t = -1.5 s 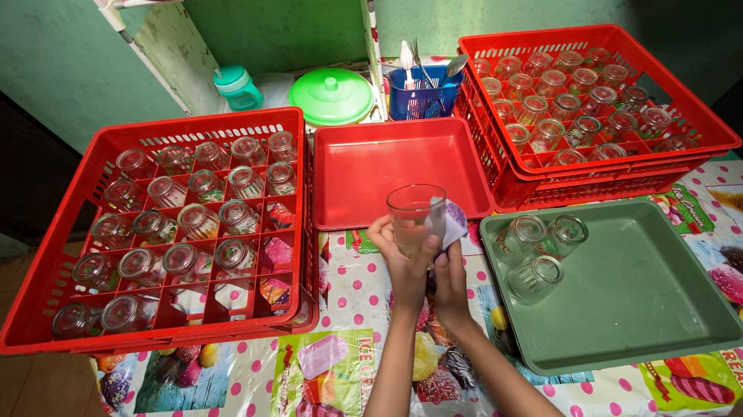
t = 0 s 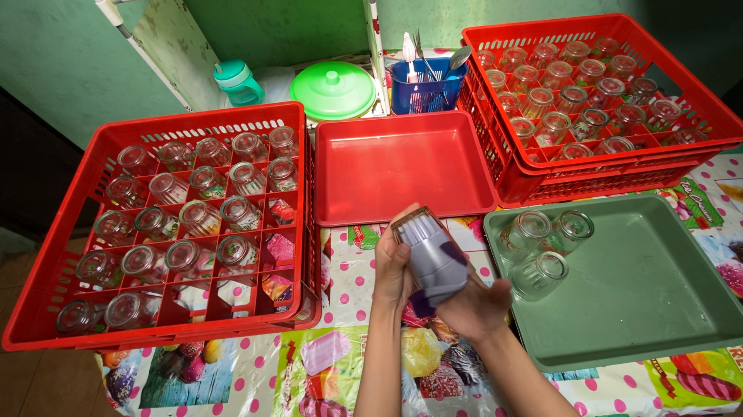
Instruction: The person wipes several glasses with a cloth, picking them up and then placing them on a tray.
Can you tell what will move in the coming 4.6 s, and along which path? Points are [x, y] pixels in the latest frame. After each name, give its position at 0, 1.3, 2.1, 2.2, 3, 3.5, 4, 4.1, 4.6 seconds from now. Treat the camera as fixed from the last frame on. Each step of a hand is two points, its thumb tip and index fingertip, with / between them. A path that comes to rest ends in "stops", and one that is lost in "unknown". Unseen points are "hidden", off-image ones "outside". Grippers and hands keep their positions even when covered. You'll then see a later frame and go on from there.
clear drinking glass: [431, 255] [435, 257] [423, 245] [421, 246] [429, 250] [439, 227] [428, 222] [440, 223] [426, 222]
white and purple cloth: [435, 265] [441, 269] [426, 252] [427, 256] [428, 257] [462, 196] [466, 230] [480, 212] [467, 230]
left hand: [407, 246]/[415, 209] [405, 255]/[420, 214] [402, 234]/[400, 210] [384, 243]/[413, 213] [395, 235]/[408, 222] [441, 246]/[438, 228] [433, 236]/[426, 214] [442, 245]/[438, 216] [451, 244]/[409, 221]
right hand: [507, 278]/[437, 241] [530, 289]/[430, 235] [428, 300]/[409, 253] [479, 275]/[425, 240] [437, 287]/[435, 278] [452, 223]/[459, 205] [452, 255]/[441, 239] [479, 239]/[452, 222] [451, 260]/[442, 238]

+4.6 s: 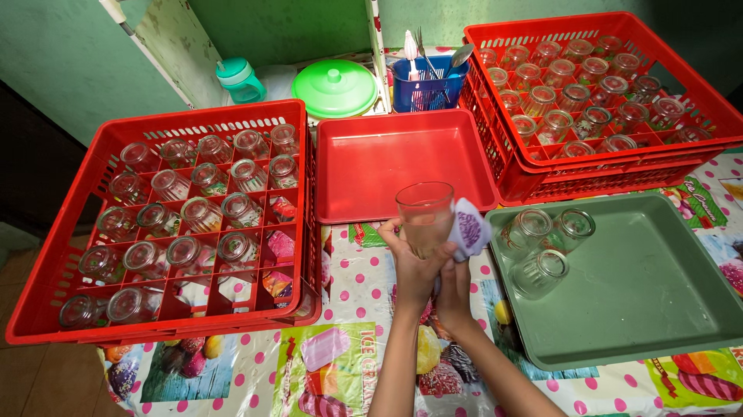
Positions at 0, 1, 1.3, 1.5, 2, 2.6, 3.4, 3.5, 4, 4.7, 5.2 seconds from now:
clear drinking glass: [426, 220] [426, 224] [444, 236] [446, 238] [420, 226] [415, 236] [429, 252] [432, 253] [434, 252] [429, 260] [428, 255]
white and purple cloth: [468, 229] [465, 245] [483, 199] [481, 197] [461, 242] [445, 230] [442, 279] [446, 277] [418, 252] [455, 282] [469, 261]
left hand: [451, 243]/[409, 219] [440, 249]/[415, 216] [442, 255]/[424, 234] [436, 261]/[432, 224] [420, 244]/[411, 227] [402, 242]/[394, 219] [399, 255]/[421, 227] [404, 250]/[417, 221] [432, 240]/[417, 223] [406, 271]/[418, 223] [421, 273]/[411, 240]
right hand: [451, 259]/[442, 237] [451, 273]/[450, 241] [485, 227]/[461, 220] [487, 225]/[472, 203] [439, 272]/[443, 238] [456, 240]/[453, 221] [509, 278]/[437, 247] [512, 269]/[436, 247] [387, 330]/[409, 246] [483, 262]/[445, 249] [452, 279]/[476, 299]

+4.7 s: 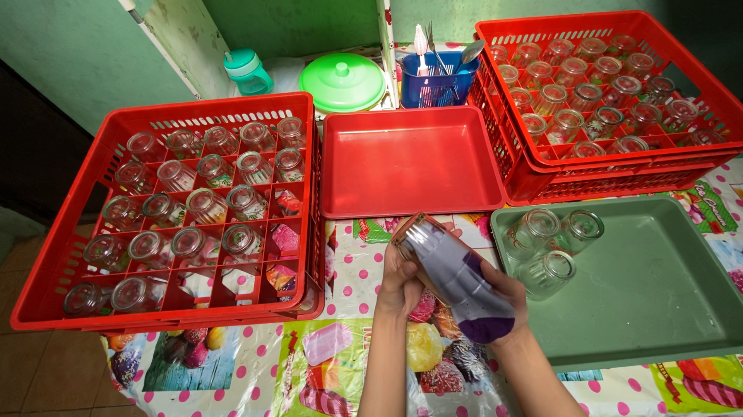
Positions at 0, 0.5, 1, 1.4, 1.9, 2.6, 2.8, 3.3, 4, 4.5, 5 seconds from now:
clear drinking glass: [435, 256] [435, 251] [425, 236] [429, 233] [419, 222] [428, 242] [423, 240] [446, 241] [442, 254] [445, 253] [448, 251]
white and purple cloth: [461, 279] [476, 258] [430, 218] [467, 215] [457, 233] [450, 235] [449, 245] [433, 264] [446, 269] [447, 269] [459, 262]
left hand: [413, 267]/[426, 218] [427, 269]/[417, 235] [411, 242]/[411, 212] [435, 245]/[424, 215] [431, 242]/[401, 219] [447, 260]/[419, 223] [442, 257]/[402, 221] [441, 246]/[415, 215] [437, 258]/[429, 232] [437, 247]/[432, 229] [435, 258]/[420, 232]
right hand: [490, 259]/[451, 245] [459, 276]/[482, 297] [424, 253]/[441, 208] [453, 250]/[473, 206] [439, 276]/[453, 235] [476, 228]/[460, 214] [464, 243]/[448, 231] [435, 284]/[426, 249] [436, 288]/[433, 274] [431, 294]/[433, 272] [447, 288]/[445, 264]

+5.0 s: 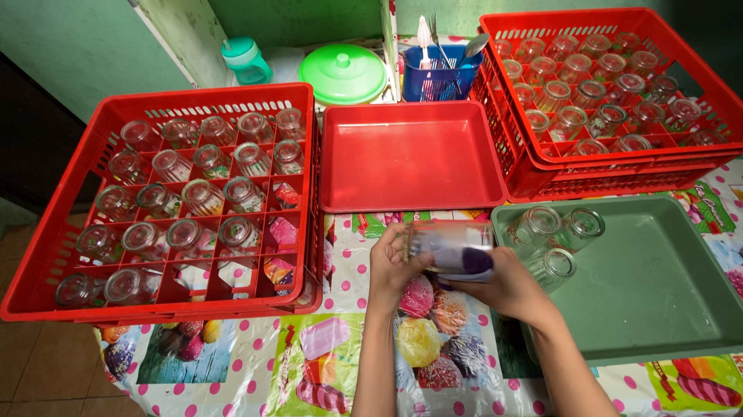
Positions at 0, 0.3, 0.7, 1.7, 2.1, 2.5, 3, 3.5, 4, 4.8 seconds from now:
clear drinking glass: [449, 247] [458, 252] [455, 235] [451, 233] [438, 213] [455, 226] [449, 223] [441, 234] [441, 237] [438, 240]
white and purple cloth: [460, 258] [477, 268] [491, 245] [489, 208] [469, 250] [492, 202] [470, 238] [473, 216] [469, 220] [466, 237]
left hand: [435, 254]/[421, 228] [442, 277]/[443, 246] [459, 275]/[452, 214] [464, 261]/[440, 217] [454, 249]/[400, 206] [455, 249]/[446, 213] [452, 240]/[422, 213] [405, 234]/[434, 217] [397, 226]/[423, 233] [391, 227]/[426, 229]
right hand: [448, 284]/[446, 260] [485, 294]/[480, 270] [479, 280]/[481, 239] [488, 236]/[494, 197] [453, 275]/[440, 280] [493, 233]/[485, 214] [465, 265]/[452, 252] [472, 245]/[466, 228] [469, 251]/[458, 240] [455, 274]/[448, 258]

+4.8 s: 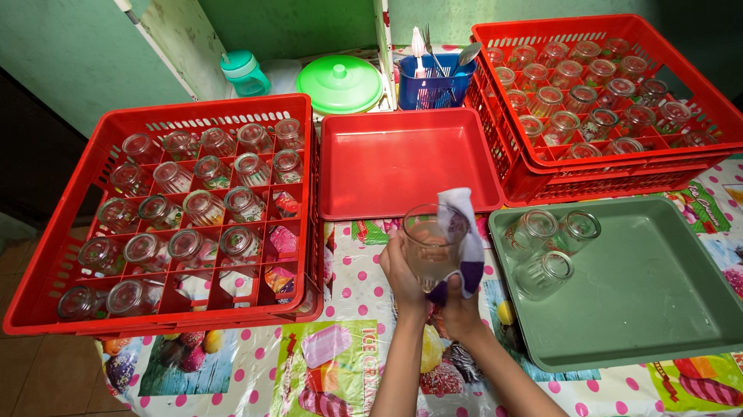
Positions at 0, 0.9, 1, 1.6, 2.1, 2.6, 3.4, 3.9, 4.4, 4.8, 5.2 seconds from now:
clear drinking glass: [434, 244] [433, 274] [434, 273] [437, 260] [438, 237] [417, 213] [437, 232] [437, 237] [437, 223] [446, 226] [444, 234]
white and purple cloth: [462, 241] [436, 289] [440, 290] [440, 271] [471, 239] [450, 242] [462, 224] [467, 224] [463, 239] [479, 217] [475, 216]
left hand: [388, 233]/[422, 234] [368, 225]/[398, 242] [380, 227]/[408, 245] [383, 224]/[415, 243] [450, 269]/[431, 226] [421, 237]/[398, 207] [463, 261]/[418, 222] [434, 254]/[428, 227] [449, 241]/[414, 221] [447, 236]/[433, 228] [469, 255]/[443, 219]
right hand: [453, 278]/[445, 262] [419, 317]/[423, 301] [434, 305]/[420, 266] [447, 300]/[439, 282] [460, 237]/[465, 221] [440, 271]/[451, 235] [476, 252]/[443, 254] [482, 249]/[452, 217] [491, 269]/[445, 235] [512, 253]/[479, 198] [506, 257]/[480, 205]

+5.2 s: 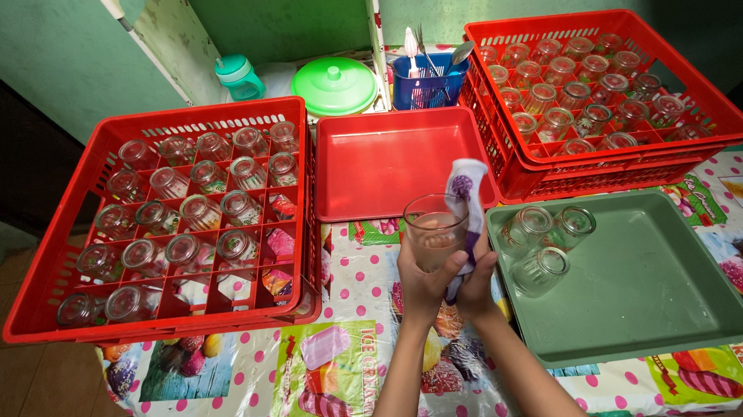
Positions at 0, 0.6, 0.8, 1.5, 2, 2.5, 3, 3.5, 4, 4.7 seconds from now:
clear drinking glass: [437, 235] [432, 238] [439, 243] [414, 224] [421, 240] [414, 268] [417, 272] [426, 265] [438, 267] [435, 243]
white and purple cloth: [467, 217] [468, 233] [465, 210] [453, 229] [428, 190] [420, 285] [423, 284] [429, 276] [443, 280] [459, 245]
left hand: [461, 255]/[435, 220] [442, 252]/[413, 235] [445, 256]/[426, 239] [424, 245]/[397, 214] [418, 233]/[412, 212] [345, 230]/[371, 229] [365, 226]/[387, 235] [362, 235]/[396, 246] [378, 239]/[417, 240] [441, 274]/[430, 229]
right hand: [498, 256]/[471, 205] [480, 275]/[469, 222] [479, 234]/[472, 192] [442, 274]/[448, 236] [449, 197]/[425, 179] [414, 327]/[400, 282] [415, 320]/[410, 295] [431, 304]/[426, 289] [448, 306]/[451, 286] [452, 247]/[454, 235]

